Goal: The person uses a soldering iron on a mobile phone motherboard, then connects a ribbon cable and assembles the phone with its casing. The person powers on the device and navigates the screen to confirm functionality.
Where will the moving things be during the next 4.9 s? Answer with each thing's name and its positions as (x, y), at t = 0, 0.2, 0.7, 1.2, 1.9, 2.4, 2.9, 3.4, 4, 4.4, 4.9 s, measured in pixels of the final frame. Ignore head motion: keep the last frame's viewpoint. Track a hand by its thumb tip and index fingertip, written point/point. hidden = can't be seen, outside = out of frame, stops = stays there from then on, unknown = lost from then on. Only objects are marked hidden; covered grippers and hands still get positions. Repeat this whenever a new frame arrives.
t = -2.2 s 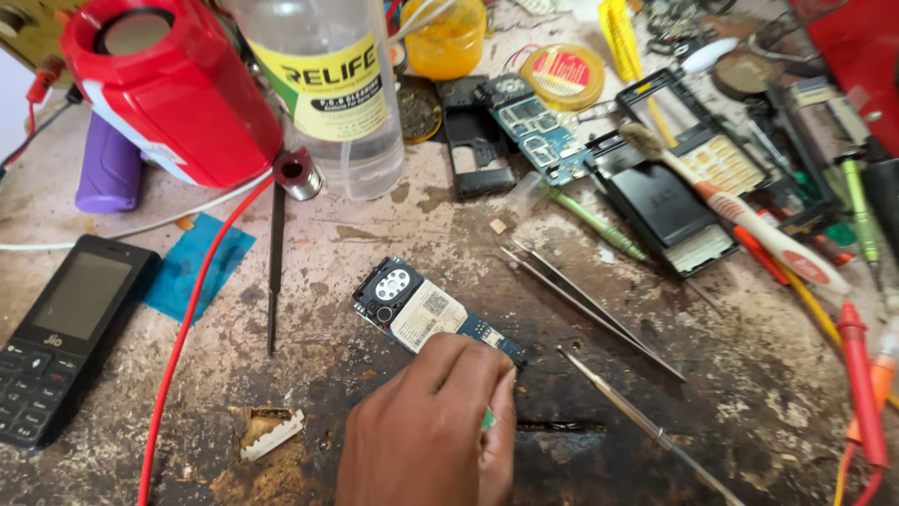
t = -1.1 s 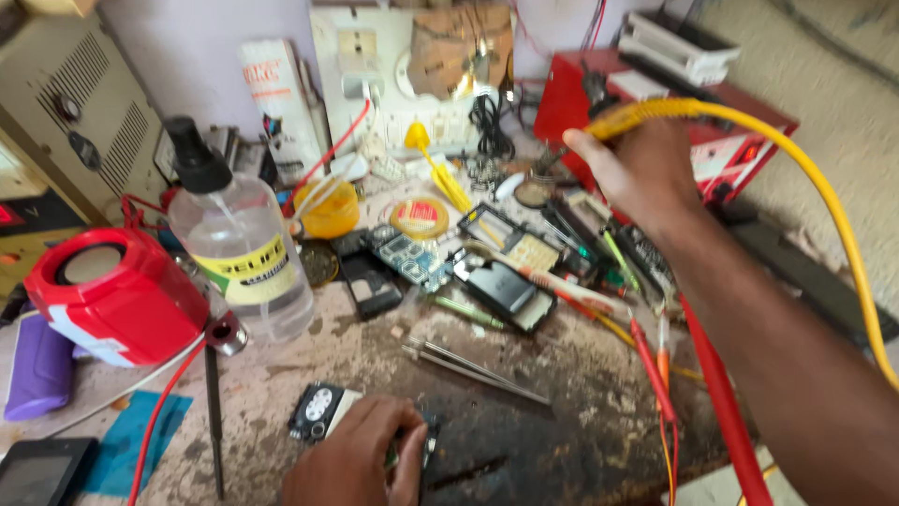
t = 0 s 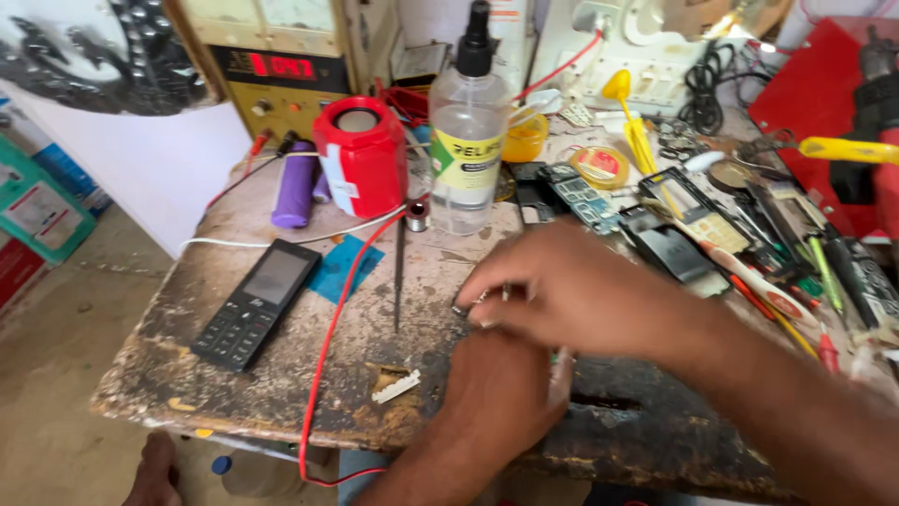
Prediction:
phone motherboard with white label: (473, 299) (478, 300) (491, 301) (505, 302) stops
half razor blade: (396, 387) (391, 387) (487, 311) (637, 364) (565, 353) stops
left hand: (562, 359)/(554, 335) (560, 365)/(549, 334) (547, 358)/(533, 343) (557, 339)/(548, 333) (552, 333)/(544, 325) stops
right hand: (480, 315)/(466, 296) (404, 384)/(392, 375) (442, 332)/(436, 308) (648, 381)/(637, 341) (585, 352)/(582, 333) stops

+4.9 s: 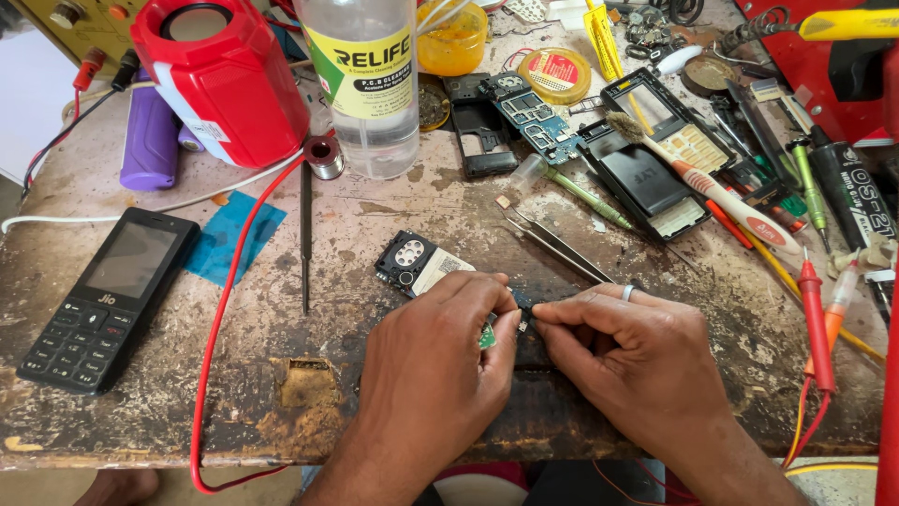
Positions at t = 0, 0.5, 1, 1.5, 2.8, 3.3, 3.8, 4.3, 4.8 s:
phone motherboard with white label: (442, 275) (443, 277) (441, 277) (442, 277) (482, 312) (448, 284) (479, 194) outside outside
half razor blade: (531, 312) (530, 311) (529, 311) (529, 311) hidden hidden hidden (606, 274) (606, 274)
small green circuit board: (486, 336) (485, 337) (484, 337) (485, 337) hidden (484, 168) stops
left hand: (512, 318)/(504, 305) (513, 321)/(505, 303) (510, 321)/(501, 308) (511, 321)/(500, 307) (553, 195)/(549, 146) (412, 323)/(380, 271) (442, 253)/(368, 181) outside outside
right hand: (550, 327)/(547, 309) (550, 327)/(547, 309) (550, 327)/(546, 310) (549, 326)/(545, 308) (495, 369)/(524, 284) (455, 333)/(460, 241) (501, 171)/(494, 133) (623, 78)/outside (579, 115)/(572, 33)

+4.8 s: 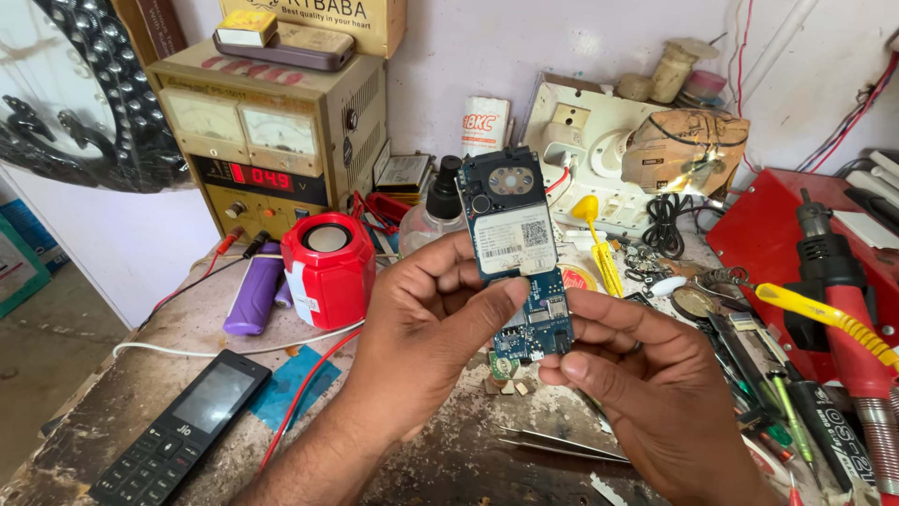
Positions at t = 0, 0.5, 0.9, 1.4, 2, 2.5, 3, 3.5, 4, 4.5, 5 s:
right hand: (579, 366)/(574, 303) (584, 373)/(576, 310) (587, 370)/(575, 307) (589, 369)/(575, 304) (589, 368)/(577, 304) (586, 370)/(576, 306) (585, 365)/(576, 307) (588, 364)/(580, 307) (596, 339)/(584, 305) (600, 338)/(574, 316) (583, 366)/(570, 328)

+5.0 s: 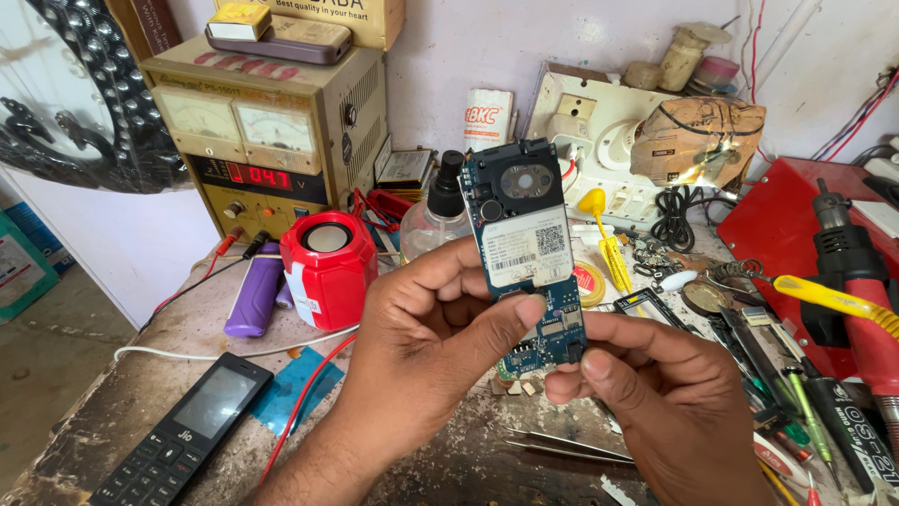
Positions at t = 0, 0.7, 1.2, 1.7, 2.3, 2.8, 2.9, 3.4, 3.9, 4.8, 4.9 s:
phone motherboard with white label: (528, 257) (527, 261) (503, 261) (491, 247) (473, 231) stops
blue phone motherboard with exposed chips: hidden hidden (566, 333) (571, 303) (543, 232) (553, 224) (556, 224) (559, 225) (554, 224) stops
left hand: (532, 311)/(538, 260) (530, 317)/(534, 266) (505, 303)/(508, 264) (495, 277)/(505, 237) (473, 260)/(484, 221) (473, 260)/(483, 218) (475, 258)/(485, 215) (478, 263)/(488, 221) stops
right hand: (598, 367)/(583, 328) (599, 366)/(581, 326) (604, 319)/(615, 310) (590, 293)/(589, 275) (629, 256)/(617, 202) (619, 255)/(612, 198) (618, 255)/(613, 196) (616, 254)/(614, 196) (616, 250)/(610, 194) (616, 252)/(603, 196) (615, 251)/(599, 198)

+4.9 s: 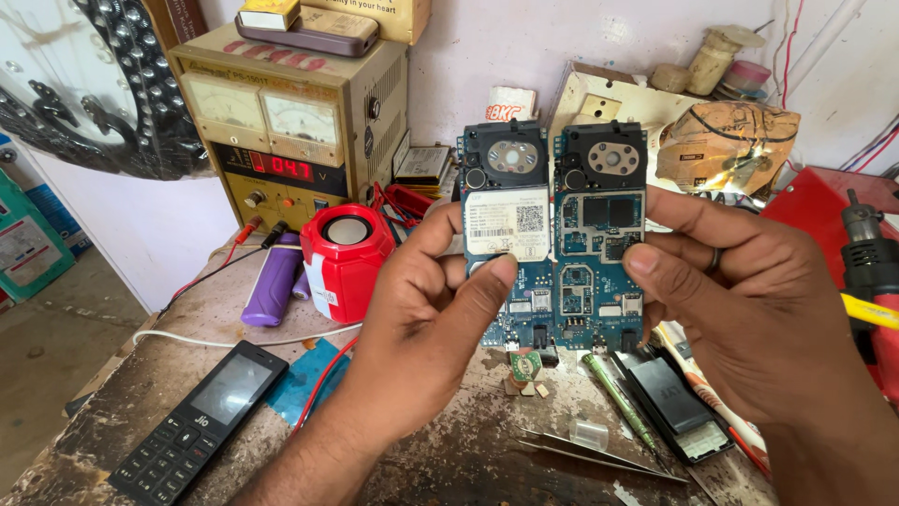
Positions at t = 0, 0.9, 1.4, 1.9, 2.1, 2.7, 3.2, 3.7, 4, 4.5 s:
phone motherboard with white label: (507, 233) (510, 240) (505, 246) (513, 263) (517, 286) (517, 316) (524, 346) (542, 327) (492, 297) (495, 293)
blue phone motherboard with exposed chips: (600, 235) (670, 242) (717, 249) (632, 315) (613, 327) (675, 372) stops
white and orange toothbrush: hidden hidden (747, 433) (748, 440) (749, 442) (750, 450) (735, 430) (733, 425) (744, 435) (766, 456)
left hand: (511, 269)/(521, 223) (507, 265)/(523, 213) (502, 269)/(516, 215) (461, 241)/(524, 234) (492, 279)/(520, 245) (527, 324)/(537, 301) (547, 361)/(550, 316) (548, 352)/(520, 307) (490, 297)/(490, 280) (474, 280)/(485, 269)
right hand: (646, 260)/(630, 204) (641, 269)/(636, 208) (701, 252)/(694, 205) (604, 306)/(605, 280) (574, 319)/(577, 282) (678, 412)/(696, 402) (695, 399)/(707, 392) (675, 382)/(692, 375) (640, 362)/(643, 350) (550, 401)/(538, 365)

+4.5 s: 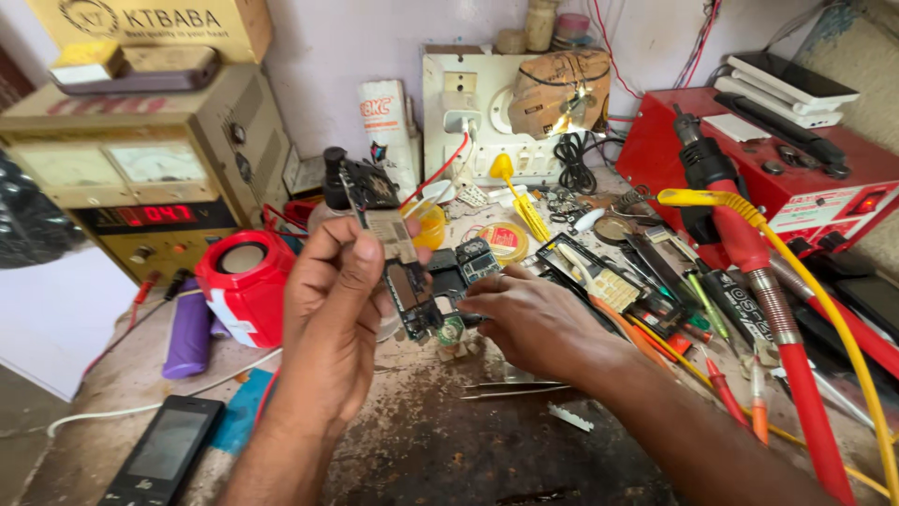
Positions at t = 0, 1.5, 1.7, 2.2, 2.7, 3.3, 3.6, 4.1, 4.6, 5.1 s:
phone motherboard with white label: (389, 249) (436, 266) (437, 265) (439, 262) (453, 273) (439, 253) (436, 244) (431, 246) (456, 255) (480, 279)
black phone back frame: (448, 281) (457, 257) (458, 256) (453, 251) (470, 264) (446, 246) (448, 239) (434, 241) (462, 247) (498, 272)
left hand: (366, 242)/(377, 231) (420, 257)/(431, 219) (429, 265)/(433, 222) (440, 267)/(434, 227) (451, 283)/(442, 239) (449, 270)/(422, 228) (458, 278)/(418, 228) (444, 270)/(412, 224) (469, 284)/(440, 239) (466, 274)/(448, 246)
right hand: (484, 334)/(467, 308) (503, 351)/(494, 318) (494, 345)/(484, 309) (484, 369)/(480, 336) (487, 302)/(481, 278) (511, 261)/(506, 226) (452, 333)/(464, 293) (514, 254)/(516, 237) (479, 338)/(472, 256) (507, 312)/(483, 278)

